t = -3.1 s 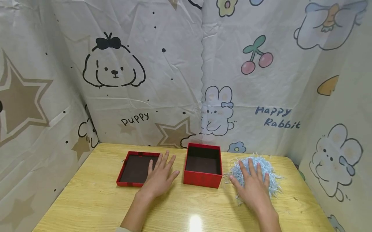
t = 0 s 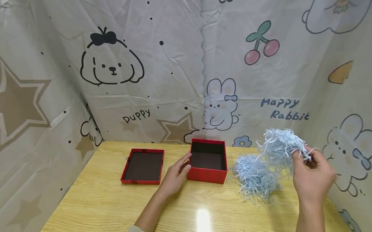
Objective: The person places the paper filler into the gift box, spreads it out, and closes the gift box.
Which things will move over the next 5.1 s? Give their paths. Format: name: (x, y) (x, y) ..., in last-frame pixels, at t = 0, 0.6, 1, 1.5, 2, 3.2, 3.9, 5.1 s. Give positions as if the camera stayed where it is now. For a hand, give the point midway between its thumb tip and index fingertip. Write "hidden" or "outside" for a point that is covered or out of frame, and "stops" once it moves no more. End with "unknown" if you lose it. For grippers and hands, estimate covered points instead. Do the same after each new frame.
light blue shredded paper filler: (281, 147) (271, 125) (242, 111) (216, 121) (214, 145) (248, 176) (248, 176) (253, 173)
right hand: (295, 148) (285, 122) (257, 108) (229, 117) (222, 140) (250, 148) (255, 161) (264, 158)

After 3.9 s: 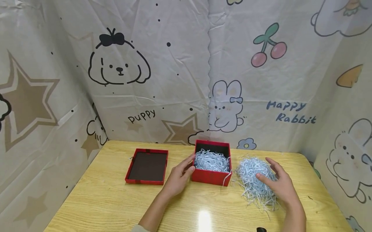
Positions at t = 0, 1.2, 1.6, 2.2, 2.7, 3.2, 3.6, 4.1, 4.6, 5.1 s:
light blue shredded paper filler: (255, 179) (258, 176) (259, 171) (260, 159) (253, 137) (244, 121) (222, 117) (215, 145) (206, 158) (210, 160)
right hand: (259, 164) (269, 161) (270, 155) (272, 139) (269, 122) (257, 112) (235, 110) (223, 136) (211, 154) (221, 153)

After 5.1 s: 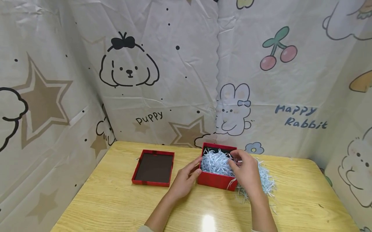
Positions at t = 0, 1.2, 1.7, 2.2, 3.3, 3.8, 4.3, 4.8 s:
light blue shredded paper filler: (217, 163) (217, 163) (250, 179) (254, 179) (261, 173) (264, 171) (257, 158) (242, 141)
right hand: (228, 156) (257, 165) (250, 168) (259, 163) (271, 151) (275, 138) (266, 117) (246, 98)

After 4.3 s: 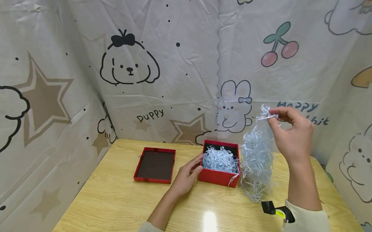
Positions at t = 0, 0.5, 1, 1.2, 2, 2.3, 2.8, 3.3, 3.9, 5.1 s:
light blue shredded paper filler: (258, 155) (243, 139) (231, 143) (230, 151) (215, 160) (213, 161) (213, 160) (225, 161) (225, 161) (244, 166)
right hand: (268, 114) (247, 96) (231, 105) (232, 118) (214, 151) (208, 156) (212, 152) (236, 150) (251, 172) (247, 167)

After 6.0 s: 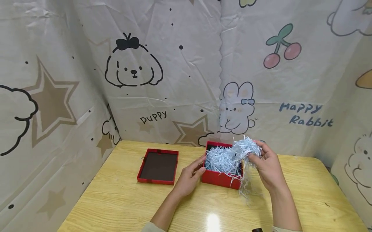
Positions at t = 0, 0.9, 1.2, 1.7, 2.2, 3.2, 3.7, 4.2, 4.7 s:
light blue shredded paper filler: (243, 151) (217, 158) (216, 161) (217, 160) (223, 161) stops
right hand: (245, 148) (217, 149) (214, 155) (217, 154) (237, 151) (241, 177) (241, 170) (240, 175) (248, 167)

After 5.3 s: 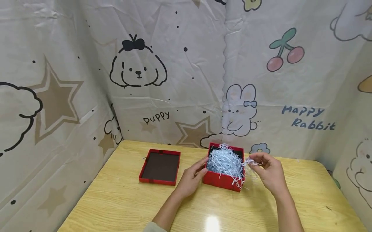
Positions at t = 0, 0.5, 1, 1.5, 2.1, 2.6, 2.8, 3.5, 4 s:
light blue shredded paper filler: (226, 162) (225, 161) (220, 161) (216, 164) (218, 163) (223, 163) (223, 163) (217, 161) (215, 162)
right hand: (247, 158) (234, 146) (218, 153) (212, 161) (216, 158) (232, 156) (232, 159) (213, 157) (213, 155)

